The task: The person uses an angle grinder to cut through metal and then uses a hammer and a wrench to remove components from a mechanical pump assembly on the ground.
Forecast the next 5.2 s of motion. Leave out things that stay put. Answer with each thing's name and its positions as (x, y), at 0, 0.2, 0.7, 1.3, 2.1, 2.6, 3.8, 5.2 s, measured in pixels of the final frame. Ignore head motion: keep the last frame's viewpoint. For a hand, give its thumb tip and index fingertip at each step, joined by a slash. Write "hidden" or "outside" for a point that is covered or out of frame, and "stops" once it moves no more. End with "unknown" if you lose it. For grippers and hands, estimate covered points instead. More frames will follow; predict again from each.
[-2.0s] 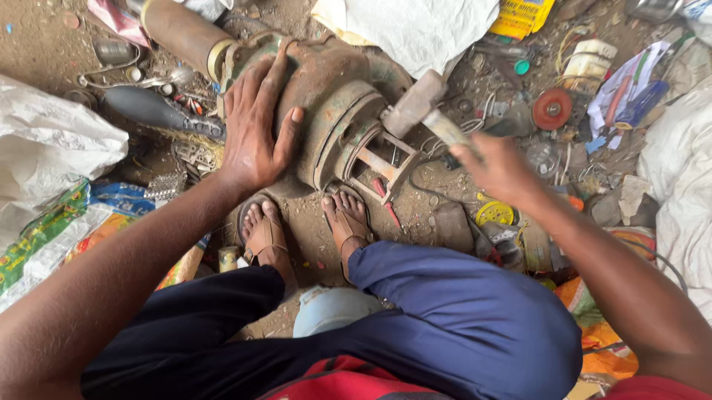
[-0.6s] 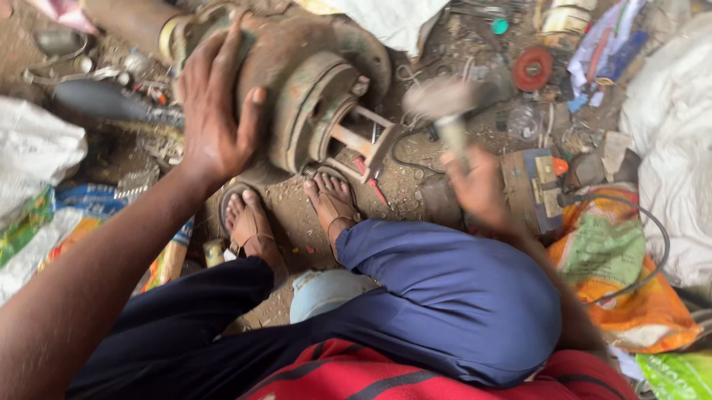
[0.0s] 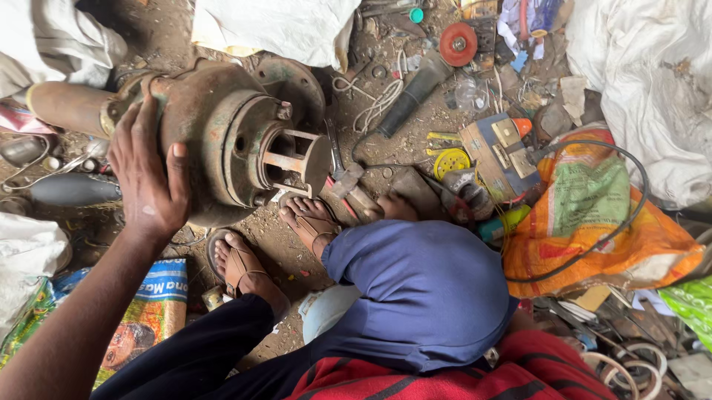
short-handled sledge hammer: (349, 181) (344, 184) (344, 184) (344, 184) (388, 175) (393, 41) outside (340, 82)
rusty green pump assembly: (211, 136) (206, 133) (200, 118) (177, 144) stops
rusty flat chisel: hidden hidden hidden (295, 84) (271, 91) (275, 88) (276, 101) (275, 117)
left hand: (179, 142)/(144, 100) (174, 140)/(144, 97) (168, 125)/(139, 73) (297, 113)/(295, 62) (277, 98)/(264, 85) (275, 97)/(280, 74) (268, 107)/(276, 88) (268, 114)/(277, 108)
right hand: (376, 192)/(378, 188) (364, 113)/(366, 108) (346, 81)/(356, 64) (297, 79)/(301, 48) (412, 193)/(415, 196) (410, 128)/(421, 138) (399, 92)/(422, 111) (360, 139)/(374, 115)

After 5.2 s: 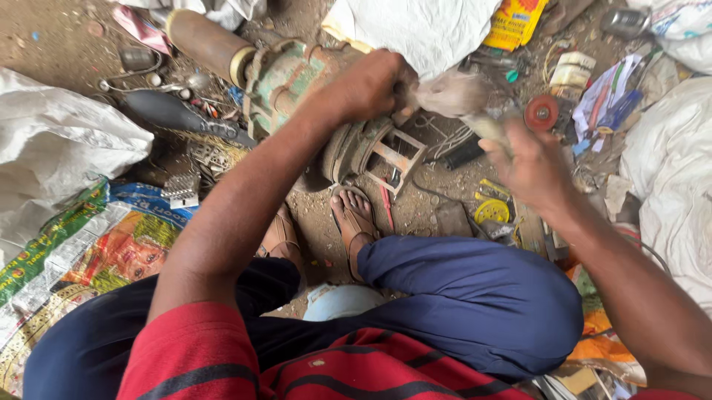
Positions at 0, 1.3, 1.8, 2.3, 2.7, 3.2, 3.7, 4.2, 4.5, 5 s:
short-handled sledge hammer: (454, 94) (496, 134) (436, 112) (450, 108) (536, 143) (507, 156) (506, 154) (410, 140) (435, 168) (513, 129)
rusty flat chisel: (405, 102) (398, 114) (389, 105) (400, 103) (391, 53) (395, 121) (394, 127) (397, 117) (399, 110) (402, 98)
left hand: (399, 98)/(410, 95) (392, 113)/(411, 106) (394, 116)/(403, 96) (400, 111)/(404, 87) (399, 71)/(400, 61) (394, 126)/(403, 115) (387, 130)/(398, 119) (385, 136)/(399, 115) (382, 130)/(401, 117) (400, 112)/(407, 99)
right hand: (484, 142)/(500, 126) (519, 182)/(535, 168) (472, 157)/(493, 147) (480, 156)/(495, 145) (530, 187)/(535, 189) (510, 200)/(513, 203) (516, 198)/(523, 192) (459, 177)/(487, 159) (487, 184)/(519, 163) (518, 177)/(529, 176)

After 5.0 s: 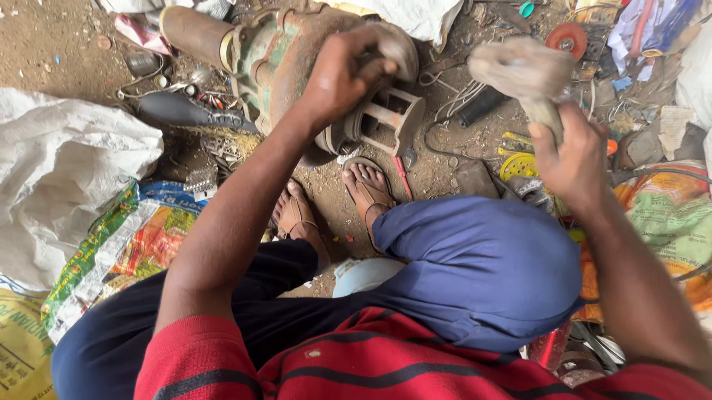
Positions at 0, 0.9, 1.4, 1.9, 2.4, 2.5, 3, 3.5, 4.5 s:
short-handled sledge hammer: (521, 69) (454, 133) (415, 179) stops
rusty flat chisel: (386, 53) outside (170, 49) (216, 84) (261, 68) (264, 67) (235, 59) (243, 59) (254, 65)
silver open-ended wrench: (409, 153) (409, 153) (409, 153) (416, 123) (424, 83) (426, 81) (458, 76) (415, 87) (393, 41)
left hand: (386, 69)/(392, 53) (316, 3)/outside (177, 56)/(172, 57) (218, 82)/(218, 88) (259, 75)/(254, 70) (263, 73)/(254, 66) (235, 61)/(230, 63) (247, 64)/(244, 56) (289, 107)/(252, 58)
right hand: (528, 123)/(543, 121) (470, 172)/(469, 180) (430, 153)/(435, 148) (411, 134)/(416, 127) (444, 85)/(447, 81) (446, 93)/(449, 72) (467, 104)/(463, 92) (418, 88)/(424, 102) (411, 28)/(417, 11)

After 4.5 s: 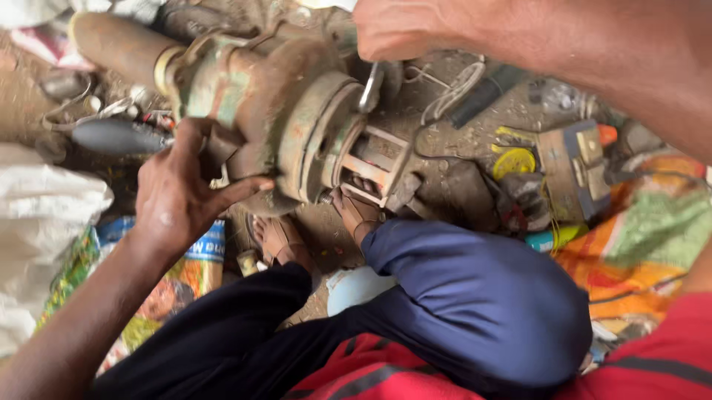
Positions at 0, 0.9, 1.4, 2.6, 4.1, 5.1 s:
rusty flat chisel: (220, 148) (228, 158) (229, 161) (226, 157) (229, 165) (221, 165)
silver open-ended wrench: (374, 82) (383, 128) (391, 107) hidden (393, 123) (375, 108)
left hand: (265, 191)/(217, 138) (271, 196)/(221, 140) (270, 199)/(222, 144) (272, 192)/(224, 145) (277, 196)/(231, 148) (269, 193)/(222, 145)
right hand: (393, 69)/(399, 47) (377, 161)/(381, 157) (406, 113)/(434, 96) unknown

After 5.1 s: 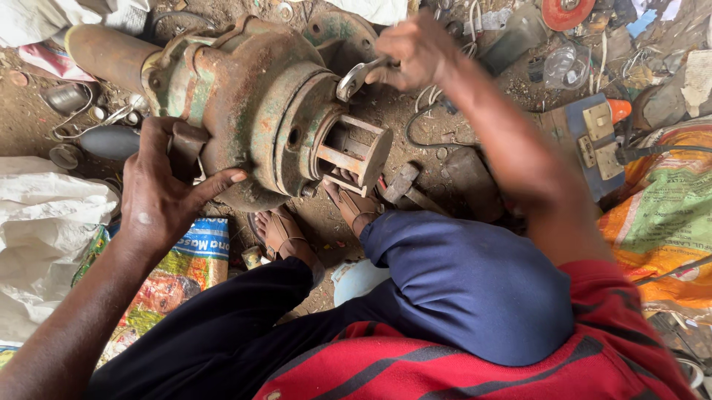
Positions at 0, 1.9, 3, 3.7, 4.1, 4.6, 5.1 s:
rusty flat chisel: (186, 147) (181, 154) (185, 148) (183, 145) (189, 139) (196, 137) (181, 141)
silver open-ended wrench: (363, 73) hidden (353, 97) (365, 74) (359, 65) (377, 127) (391, 178)
left hand: (241, 173)/(185, 126) (234, 182)/(172, 137) (241, 175)/(178, 131) (243, 171)/(180, 126) (245, 170)/(186, 123) (252, 164)/(190, 119) (243, 161)/(187, 112)
right hand: (377, 75)/(397, 60) (390, 8)/(389, 5) (358, 102)/(356, 110) (371, 77)/(397, 61) (370, 64)/(383, 36) (400, 44)/(402, 31) (395, 173)/(389, 155)

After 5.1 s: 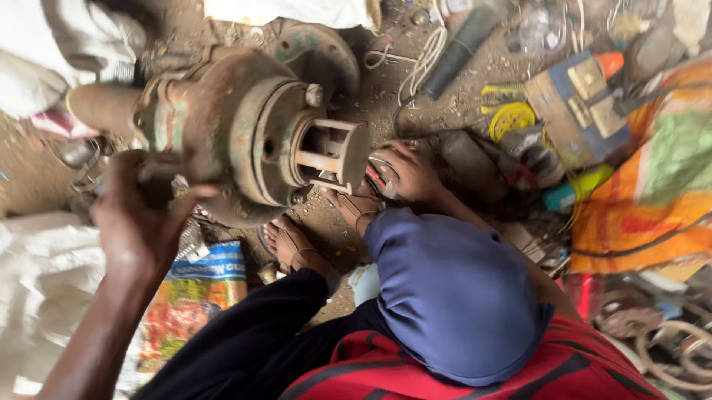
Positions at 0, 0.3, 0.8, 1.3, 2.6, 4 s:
short-handled sledge hammer: (398, 176) (401, 172) (446, 136) (432, 69) (419, 57) (405, 39)
rusty flat chisel: (159, 178) outside (348, 39) (356, 58) (343, 72) (338, 64)
silver open-ended wrench: (382, 178) (385, 119) stops
left hand: (218, 186)/(161, 152) (268, 19)/(260, 7) (375, 23)/(380, 21) (366, 66)/(356, 65) (356, 79)/(345, 71) (353, 68)/(344, 60)
right hand: (393, 172)/(384, 156) (418, 197)/(428, 179) (437, 169)/(436, 180) (431, 105)/(413, 111) (411, 93)/(391, 102) (407, 77)/(388, 88)

